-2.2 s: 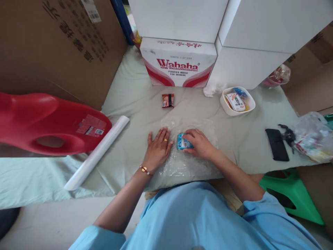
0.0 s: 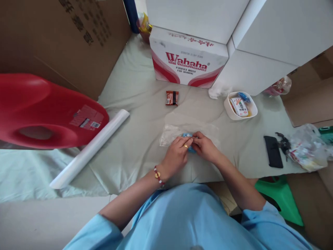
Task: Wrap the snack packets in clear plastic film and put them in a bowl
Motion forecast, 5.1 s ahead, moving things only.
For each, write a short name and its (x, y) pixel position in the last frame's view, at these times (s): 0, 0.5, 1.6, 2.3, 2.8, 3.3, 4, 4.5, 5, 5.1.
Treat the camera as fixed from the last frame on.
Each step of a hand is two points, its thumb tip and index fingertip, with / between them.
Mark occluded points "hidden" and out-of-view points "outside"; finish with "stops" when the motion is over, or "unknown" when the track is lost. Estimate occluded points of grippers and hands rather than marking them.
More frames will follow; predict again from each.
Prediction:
blue snack packet: (189, 142) (193, 143) (188, 142) (187, 139) (180, 138) (183, 137) (191, 144) (211, 139) (245, 107) (244, 106)
clear plastic film sheet: (187, 138) (188, 136) (193, 144) (194, 143) (180, 138) (183, 137) (191, 143) (210, 139) (244, 107) (244, 106)
left hand: (186, 148)/(196, 140) (188, 147)/(193, 142) (174, 139)/(172, 141) (190, 155)/(194, 143) (191, 158)/(194, 153) (168, 152)/(172, 153) (182, 149)/(179, 138) (184, 153)/(183, 150) (143, 166)/(144, 164) (144, 166)/(146, 164)
right hand: (192, 143)/(187, 143) (193, 123)/(194, 122) (189, 159)/(183, 150) (208, 146)/(209, 146) (184, 133)/(183, 135) (173, 145)/(178, 136) (198, 139)/(191, 140) (218, 133)/(215, 126) (250, 105)/(252, 104) (248, 107)/(251, 107)

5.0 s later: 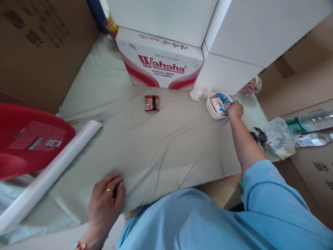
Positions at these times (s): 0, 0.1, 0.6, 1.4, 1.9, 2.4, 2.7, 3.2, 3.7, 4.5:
crumpled clear plastic film sheet: hidden hidden hidden (182, 128) (166, 135) (172, 131) (177, 133) (184, 134) (173, 137) (166, 137)
small white wad of plastic film: hidden hidden hidden (187, 109) (187, 109) (192, 98) stops
left hand: (123, 182)/(124, 179) (125, 182)/(127, 179) (124, 181)/(127, 179) (158, 151)/(160, 155) (168, 138)/(165, 141) (169, 138)/(167, 139) (169, 139)/(166, 140) (161, 139)/(163, 134) (156, 132)/(155, 134) (157, 139)/(156, 129)
right hand: (230, 104)/(232, 103) (228, 106)/(231, 106) (214, 95)/(212, 93) (186, 134)/(191, 134) (187, 129)/(187, 130) (192, 102)/(189, 102) (184, 131)/(186, 131) (188, 132)/(189, 133) (190, 130)/(192, 129) (176, 141)/(180, 131)

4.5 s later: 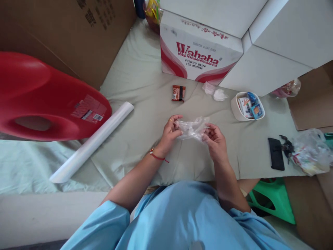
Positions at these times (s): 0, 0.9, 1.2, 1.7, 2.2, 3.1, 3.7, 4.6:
crumpled clear plastic film sheet: (191, 129) (195, 124) (196, 126) (191, 124) (180, 129) (189, 135) (194, 139) (196, 137)
left hand: (184, 129)/(182, 120) (175, 129)/(170, 125) (181, 129)/(179, 118) (165, 109)/(174, 121) (159, 128)/(169, 127) (163, 145)/(172, 139) (170, 137)/(167, 130) (183, 134)/(178, 119)
right hand: (201, 134)/(205, 125) (215, 132)/(215, 134) (217, 136)/(217, 138) (211, 145)/(211, 142) (202, 133)/(202, 129) (206, 137)/(204, 136) (218, 156)/(216, 158) (226, 154)/(225, 157)

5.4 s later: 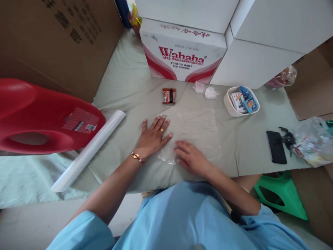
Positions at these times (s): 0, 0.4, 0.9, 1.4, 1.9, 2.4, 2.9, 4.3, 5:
red and black snack packet: (169, 96) (169, 96) (189, 86) (185, 133) (187, 135) (188, 134) (188, 134) (185, 132) (188, 131)
crumpled clear plastic film sheet: (189, 135) (188, 136) (188, 136) (188, 136) (188, 136) (188, 136) (187, 129) (181, 134) (193, 132)
left hand: (171, 134)/(171, 121) (172, 135)/(171, 121) (173, 135)/(168, 118) (173, 135)/(168, 119) (173, 135)/(168, 119) (171, 155)/(173, 139) (163, 129)/(164, 129) (155, 129)/(151, 125) (191, 145)/(194, 134)
right hand: (182, 159)/(175, 153) (179, 104)/(172, 102) (188, 92)/(187, 83) (188, 139)/(185, 129) (188, 139)/(182, 129) (210, 163)/(208, 154) (209, 127)/(207, 128) (189, 144)/(181, 137) (203, 136)/(202, 129)

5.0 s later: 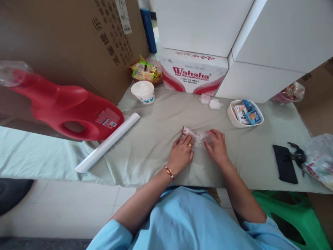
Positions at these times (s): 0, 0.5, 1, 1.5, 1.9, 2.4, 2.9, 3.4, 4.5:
red and black snack packet: (189, 135) (183, 133) (182, 135) (183, 148) (236, 115) (239, 107) stops
crumpled clear plastic film sheet: (195, 138) (184, 133) (182, 136) (185, 149) (237, 115) (240, 107) hidden hidden hidden
white paper bowl with blue pattern: (143, 92) (143, 92) (143, 92) (143, 92) (143, 92) (143, 92) (143, 92) (156, 106) (177, 149)
large wad of thin plastic: (143, 89) (143, 89) (143, 89) (143, 89) (143, 89) (143, 89) (143, 89) (157, 103) hidden
left hand: (191, 150)/(196, 139) (191, 151)/(195, 145) (168, 163)/(173, 160) (183, 150)/(183, 147) (174, 156)/(175, 154) (166, 163)/(170, 161) (165, 165)/(170, 164) (162, 163)/(167, 161) (179, 159)/(171, 142)
right hand: (204, 142)/(203, 136) (185, 129)/(182, 129) (181, 142)/(176, 136) (185, 144)/(183, 139) (237, 114)/(238, 108) (241, 107)/(240, 104) (174, 105)/(168, 102) (167, 117)/(163, 118) (178, 155)/(176, 148)

